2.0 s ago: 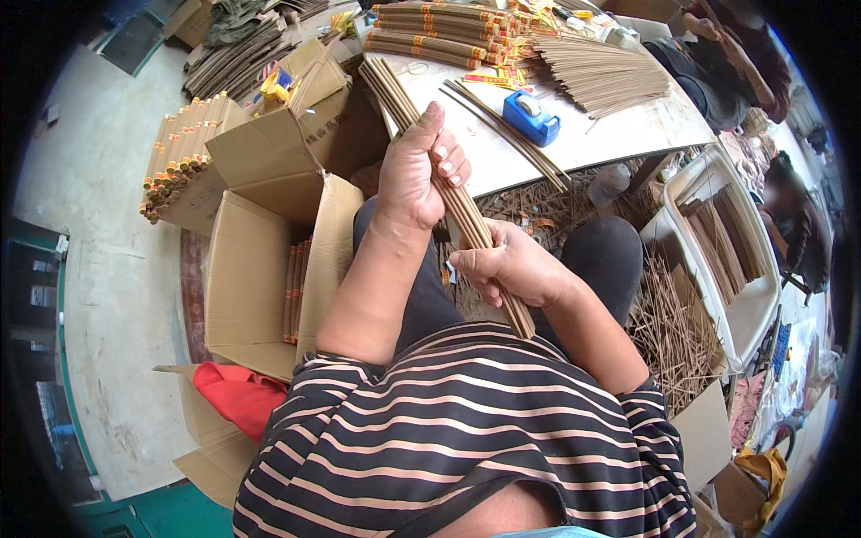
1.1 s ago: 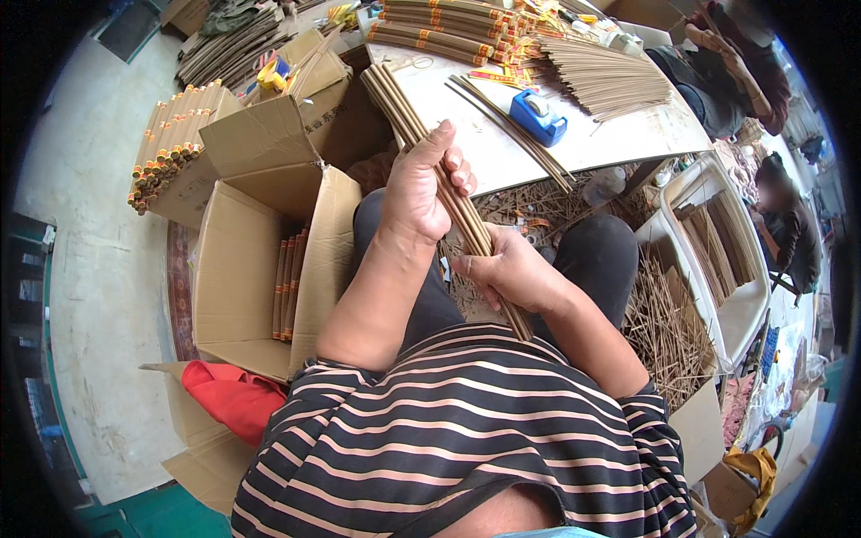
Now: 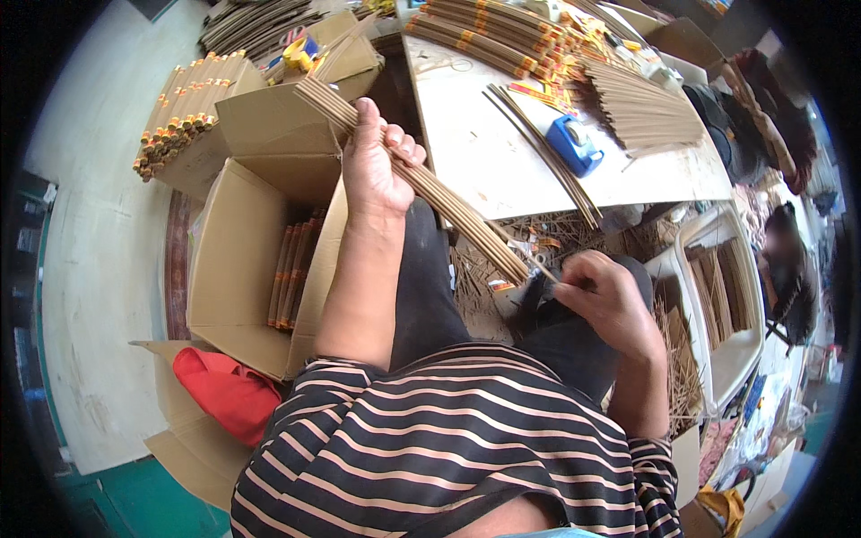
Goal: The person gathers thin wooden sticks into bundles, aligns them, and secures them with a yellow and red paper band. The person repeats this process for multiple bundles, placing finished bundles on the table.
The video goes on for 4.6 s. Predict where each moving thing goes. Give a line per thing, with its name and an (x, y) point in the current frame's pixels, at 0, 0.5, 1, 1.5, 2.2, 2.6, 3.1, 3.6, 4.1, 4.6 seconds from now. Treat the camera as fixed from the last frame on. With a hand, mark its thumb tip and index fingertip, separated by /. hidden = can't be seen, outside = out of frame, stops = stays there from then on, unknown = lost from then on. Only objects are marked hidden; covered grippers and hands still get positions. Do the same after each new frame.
bundle of thin wooden sticks: (416, 176) (426, 180) (442, 179) (430, 177) (438, 177) (450, 180) (414, 165) (401, 156) (435, 161) (435, 172)
single thin wooden stick: (527, 256) (524, 132) (517, 151) (517, 151) (517, 151) (517, 151) (517, 151) (517, 151) hidden hidden
left hand: (358, 101)/(379, 130) (391, 104)/(402, 127) (427, 103)/(433, 131) (425, 117)/(433, 163) (436, 117)/(446, 159) (441, 116)/(448, 155) (376, 91)/(386, 134) (368, 95)/(375, 128) (419, 91)/(424, 129) (412, 93)/(416, 131)
right hand: (562, 291)/(573, 289) (555, 158)/(564, 161) (467, 262)/(483, 253) (479, 247)/(500, 224) (478, 245)/(495, 237) (482, 243)/(492, 236) (531, 262)/(535, 253) (547, 182)/(556, 181) (458, 235)/(485, 216) (464, 249)/(478, 249)

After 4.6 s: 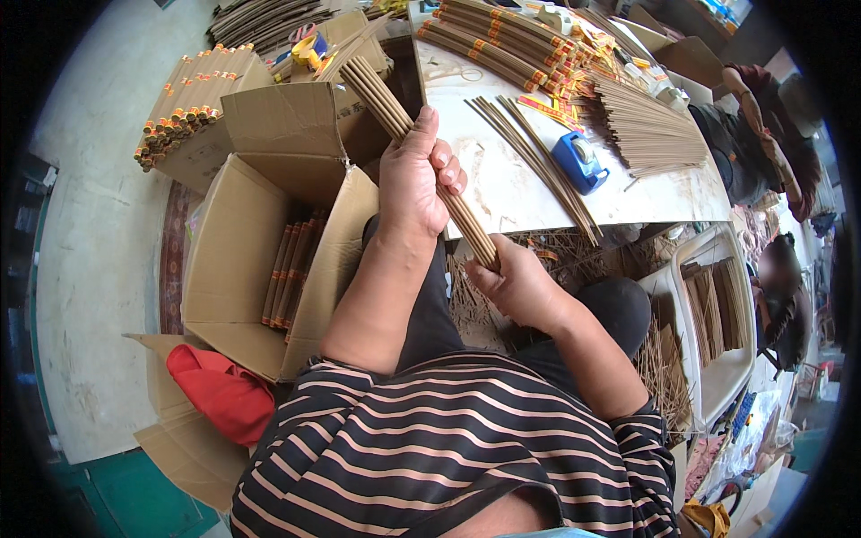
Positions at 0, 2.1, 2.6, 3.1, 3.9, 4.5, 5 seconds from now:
bundle of thin wooden sticks: (443, 187) (472, 167) (480, 179) (484, 182) (479, 179) (476, 165) (476, 164)
left hand: (425, 106)/(427, 145) (468, 118)/(464, 144) (478, 126)/(475, 146) (482, 125)/(484, 144) (465, 114)/(481, 134) (461, 115)/(470, 129) (469, 112)/(471, 128)
right hand: (467, 264)/(480, 264) (556, 199)/(578, 198) (555, 207)/(568, 202) (560, 195)/(566, 194) (542, 165)/(533, 174) (513, 195)/(519, 208) (473, 218)/(477, 233)

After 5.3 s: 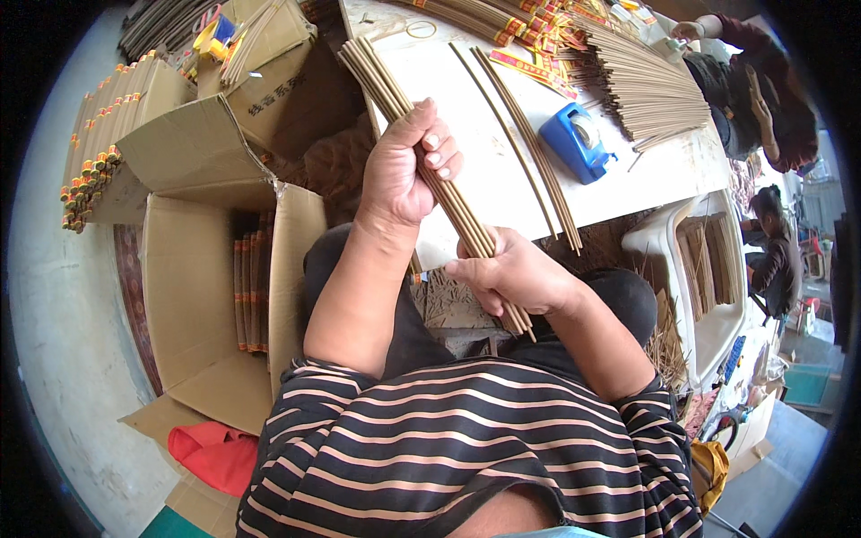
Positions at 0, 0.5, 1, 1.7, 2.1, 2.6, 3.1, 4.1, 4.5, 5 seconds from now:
bundle of thin wooden sticks: (443, 186) (478, 11) (498, 62) (508, 323) (508, 392) (489, 357) (485, 355) (484, 395) (474, 371) (472, 374)
left hand: (422, 102)/(424, 118) (680, 130)/(627, 76) (596, 113)/(559, 105) (522, 155)/(517, 223) (513, 317)/(497, 331) (522, 279)/(504, 316) (516, 287)/(505, 315) (503, 364)/(475, 395) (481, 317)/(470, 369) (470, 311)/(455, 367)
right hand: (448, 267)/(465, 267) (456, 168)/(454, 141) (454, 170)/(456, 142) (481, 387)/(493, 371) (487, 430)/(481, 418) (465, 392)/(480, 379) (469, 386)/(488, 377) (467, 424)/(484, 407) (462, 401)/(482, 389) (461, 406)/(482, 395)

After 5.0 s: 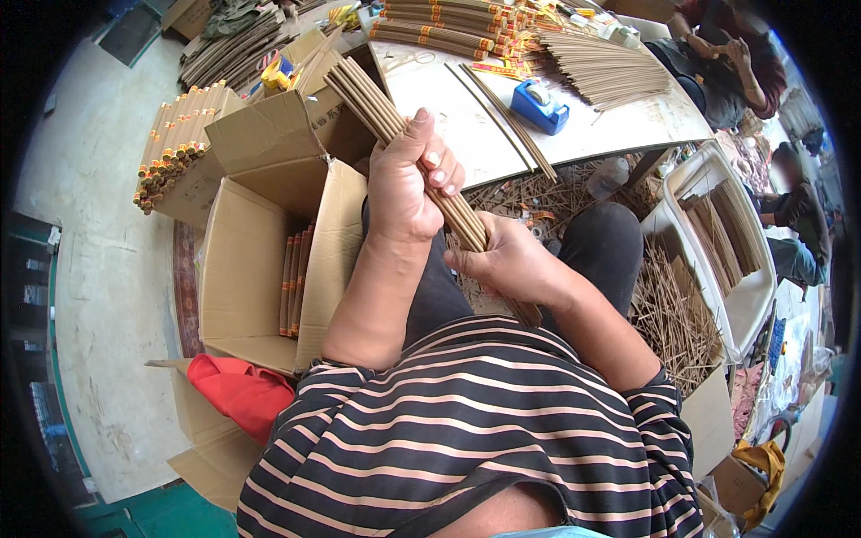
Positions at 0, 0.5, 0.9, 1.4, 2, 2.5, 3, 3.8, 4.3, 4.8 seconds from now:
bundle of thin wooden sticks: (440, 190) (441, 194) (436, 183) (445, 188) (459, 190) (397, 167) (424, 170) (426, 184) (426, 189) (415, 184)
single thin wooden stick: (491, 116) (491, 116) (491, 116) (491, 116) (491, 116) (491, 116) (483, 112) (409, 138) hidden hidden
left hand: (416, 110)/(416, 153) (415, 107)/(417, 147) (418, 104)/(422, 144) (430, 104)/(430, 132) (449, 116)/(450, 147) (356, 109)/(363, 138) (390, 112)/(401, 135) (388, 118)/(402, 139) (391, 120)/(405, 149) (393, 119)/(392, 149)
right hand: (447, 255)/(469, 256) (451, 264)/(467, 265) (451, 241)/(472, 239) (451, 245)/(465, 245) (456, 249)/(477, 253) (521, 230)/(529, 232) (524, 150)/(530, 150) (495, 240)/(476, 206) (482, 263)/(462, 227) (476, 271)/(466, 223)

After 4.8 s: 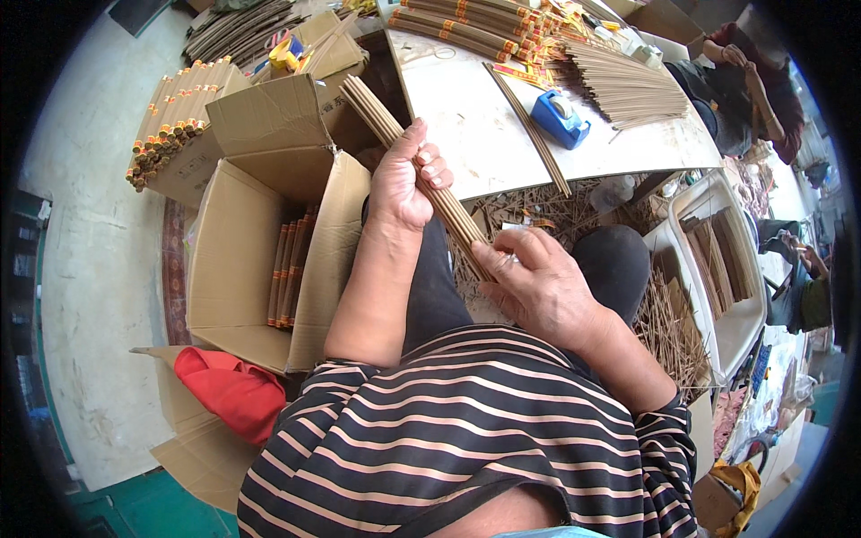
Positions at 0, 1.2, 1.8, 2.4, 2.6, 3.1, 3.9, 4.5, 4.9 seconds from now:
bundle of thin wooden sticks: (435, 192) (480, 67) (455, 101) (478, 183) (489, 190) (474, 182) (471, 191) (449, 187) (450, 191)
left hand: (415, 118)/(412, 150) (529, 101)/(506, 103) (449, 15)/(448, 45) (436, 49)/(445, 77) (471, 92)/(481, 120) (478, 91)/(474, 131) (467, 101)/(462, 131) (434, 112)/(440, 146) (431, 117)/(439, 149)
right hand: (491, 290)/(487, 240) (459, 144)/(464, 140) (468, 174)/(485, 168) (468, 258)/(487, 262) (477, 260)/(501, 268) (466, 256)/(483, 252) (471, 259)/(479, 256) (494, 256)/(487, 256) (495, 255)/(485, 260)

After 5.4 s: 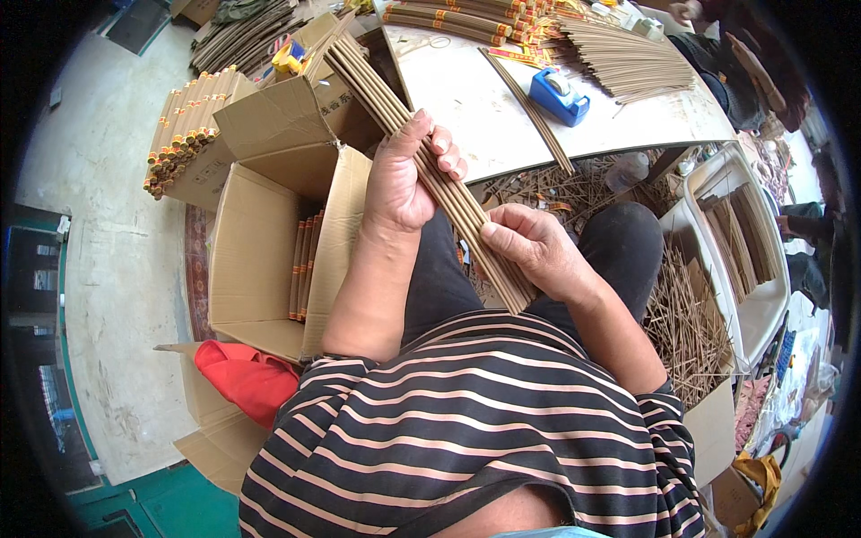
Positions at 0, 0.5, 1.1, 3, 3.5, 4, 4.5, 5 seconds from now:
left hand: (420, 112)/(428, 131) (420, 123)/(441, 108) (413, 153)/(446, 97) (392, 170)/(432, 86) (393, 165)/(428, 85) (428, 131)/(440, 108) (431, 114)/(443, 109) (426, 97)/(429, 121)
right hand: (481, 232)/(478, 240) (485, 226)/(479, 239) (496, 216)/(479, 230) (484, 231)/(472, 226) (484, 230)/(468, 228) (478, 234)/(465, 232) (461, 262)/(467, 244) (460, 253)/(475, 247)

